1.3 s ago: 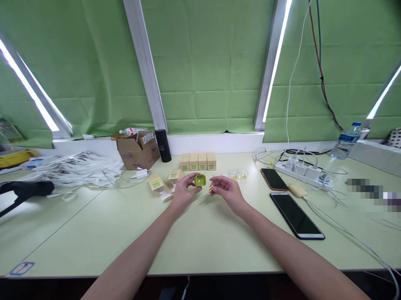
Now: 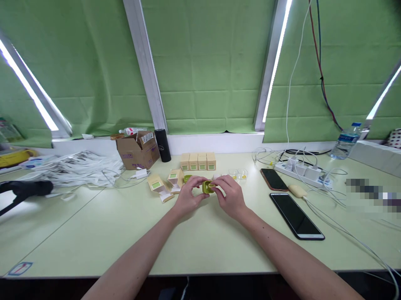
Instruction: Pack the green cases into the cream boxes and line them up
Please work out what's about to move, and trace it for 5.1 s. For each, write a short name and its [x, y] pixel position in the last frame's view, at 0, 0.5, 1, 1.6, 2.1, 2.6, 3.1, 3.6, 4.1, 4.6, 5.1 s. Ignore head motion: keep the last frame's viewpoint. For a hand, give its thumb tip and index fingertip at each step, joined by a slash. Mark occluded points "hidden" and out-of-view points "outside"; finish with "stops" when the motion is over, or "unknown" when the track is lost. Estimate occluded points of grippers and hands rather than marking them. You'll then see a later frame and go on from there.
small cream loop piece: [212, 186] [211, 187] hidden hidden [205, 183] [204, 184] [204, 184] [204, 182] [205, 182] [204, 182] hidden
left hand: [209, 194]/[208, 182] [210, 195]/[210, 182] [211, 197]/[211, 184] [206, 191]/[207, 179] [203, 187]/[205, 180] [204, 185]/[205, 188] [205, 186]/[204, 190] [205, 185]/[204, 190] [204, 185]/[202, 189] [199, 182]/[199, 186] [206, 191]/[205, 179]

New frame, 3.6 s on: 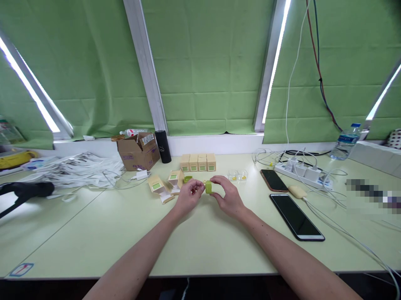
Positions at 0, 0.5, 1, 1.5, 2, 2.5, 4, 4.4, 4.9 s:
left hand: [205, 186]/[204, 191] [204, 186]/[203, 190] [199, 183]/[199, 187] [206, 192]/[205, 180] stops

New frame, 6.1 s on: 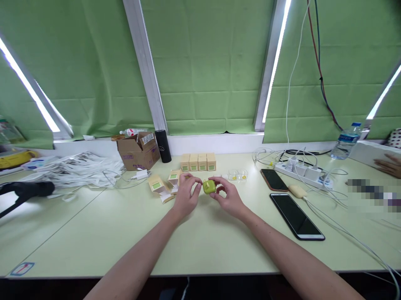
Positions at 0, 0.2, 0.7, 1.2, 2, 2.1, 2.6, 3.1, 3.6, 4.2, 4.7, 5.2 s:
green case cap: [209, 187] [211, 186] [208, 190] [198, 178] [196, 178] [196, 176] [199, 177] [201, 180] [202, 181] [203, 182] [205, 182] [205, 179]
small cream loop piece: [208, 187] [207, 181] [203, 186] hidden hidden hidden [193, 176] [196, 180] [197, 180] [198, 184] [200, 181] hidden
white insert block: hidden hidden hidden [225, 177] [221, 173] [217, 169] [213, 180] [213, 178] [209, 182] stops
left hand: [200, 185]/[202, 187] [203, 193]/[206, 178] [209, 198]/[210, 185] [200, 183]/[197, 172] [197, 182]/[194, 172] [196, 180]/[193, 171] [197, 178]/[197, 173] [200, 180]/[201, 175] [204, 183]/[203, 176] [208, 186]/[203, 180] [208, 188]/[205, 175] [208, 187]/[206, 173]
right hand: [212, 194]/[208, 180] [212, 191]/[209, 179] [212, 190]/[210, 182] [230, 181]/[226, 172] [220, 173]/[221, 170] [218, 171]/[217, 170] [212, 184]/[214, 178] [210, 182]/[212, 173] [207, 182]/[207, 179] [207, 183]/[206, 181] [209, 181]/[209, 179] [209, 180]/[210, 182]

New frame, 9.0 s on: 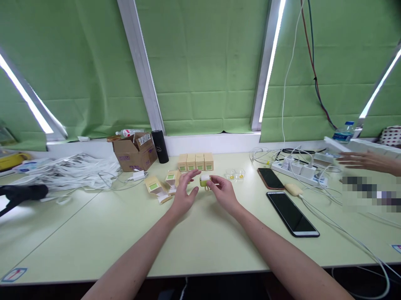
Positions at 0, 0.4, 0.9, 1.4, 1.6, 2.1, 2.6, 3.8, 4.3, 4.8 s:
green case cap: [204, 182] [204, 188] [198, 179] [193, 176] [191, 175] [190, 174] [188, 172] [194, 175] [200, 178] [201, 179]
small cream loop piece: hidden hidden [195, 180] [190, 171] [187, 170] [186, 169] [183, 169] [189, 173] [194, 175] [196, 175]
white insert block: [205, 177] [203, 175] [201, 174] [196, 181] [194, 180] [193, 179] [190, 177] [197, 180] [202, 182] [203, 183]
clear case body with yellow piece: [230, 175] [230, 175] [229, 176] [214, 185] [202, 190] [202, 194] [204, 189] stops
left hand: [200, 187]/[200, 172] [203, 193]/[212, 181] [202, 184]/[197, 172] [191, 176]/[191, 171] [188, 174]/[190, 172] [186, 173]/[189, 173] [183, 173]/[186, 174] [192, 176]/[192, 174] [197, 180]/[197, 176] [200, 182]/[198, 176]
right hand: [207, 181]/[205, 179] [205, 182]/[204, 186] [228, 179]/[223, 177] [219, 189]/[212, 190] [208, 200]/[201, 203] [209, 200]/[204, 183] [203, 192]/[203, 183] [208, 182]/[207, 186] stops

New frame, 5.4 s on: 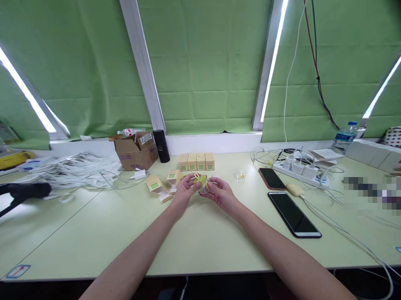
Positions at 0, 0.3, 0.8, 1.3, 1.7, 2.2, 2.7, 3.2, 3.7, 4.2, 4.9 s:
green case cap: [202, 179] [202, 179] [207, 178] [205, 177] [205, 177] [205, 178] [205, 176] [207, 182] [215, 178] [210, 178] [201, 184]
small cream loop piece: [197, 175] [198, 174] [204, 173] [205, 171] [204, 171] [205, 171] [203, 170] [205, 172] [207, 173] [209, 175] [201, 183]
clear case body with yellow piece: [204, 187] [205, 186] [209, 184] [206, 182] [206, 182] [206, 182] [205, 180] [209, 185] [215, 183] [211, 184] [202, 189]
left hand: [201, 183]/[200, 176] [200, 183]/[200, 175] [209, 189]/[201, 176] [206, 185]/[202, 175] [205, 184]/[202, 176] [205, 184]/[202, 175] [205, 184]/[202, 174] [207, 189]/[203, 181] [193, 183]/[196, 189] [202, 181]/[199, 178] [202, 190]/[200, 178]
right hand: [208, 183]/[208, 183] [209, 183]/[209, 182] [210, 182]/[212, 175] [210, 182]/[210, 173] [210, 182]/[209, 173] [209, 181]/[209, 173] [209, 183]/[209, 171] [205, 188]/[210, 180] [221, 173]/[211, 177] [209, 184]/[212, 177] [214, 194]/[213, 176]

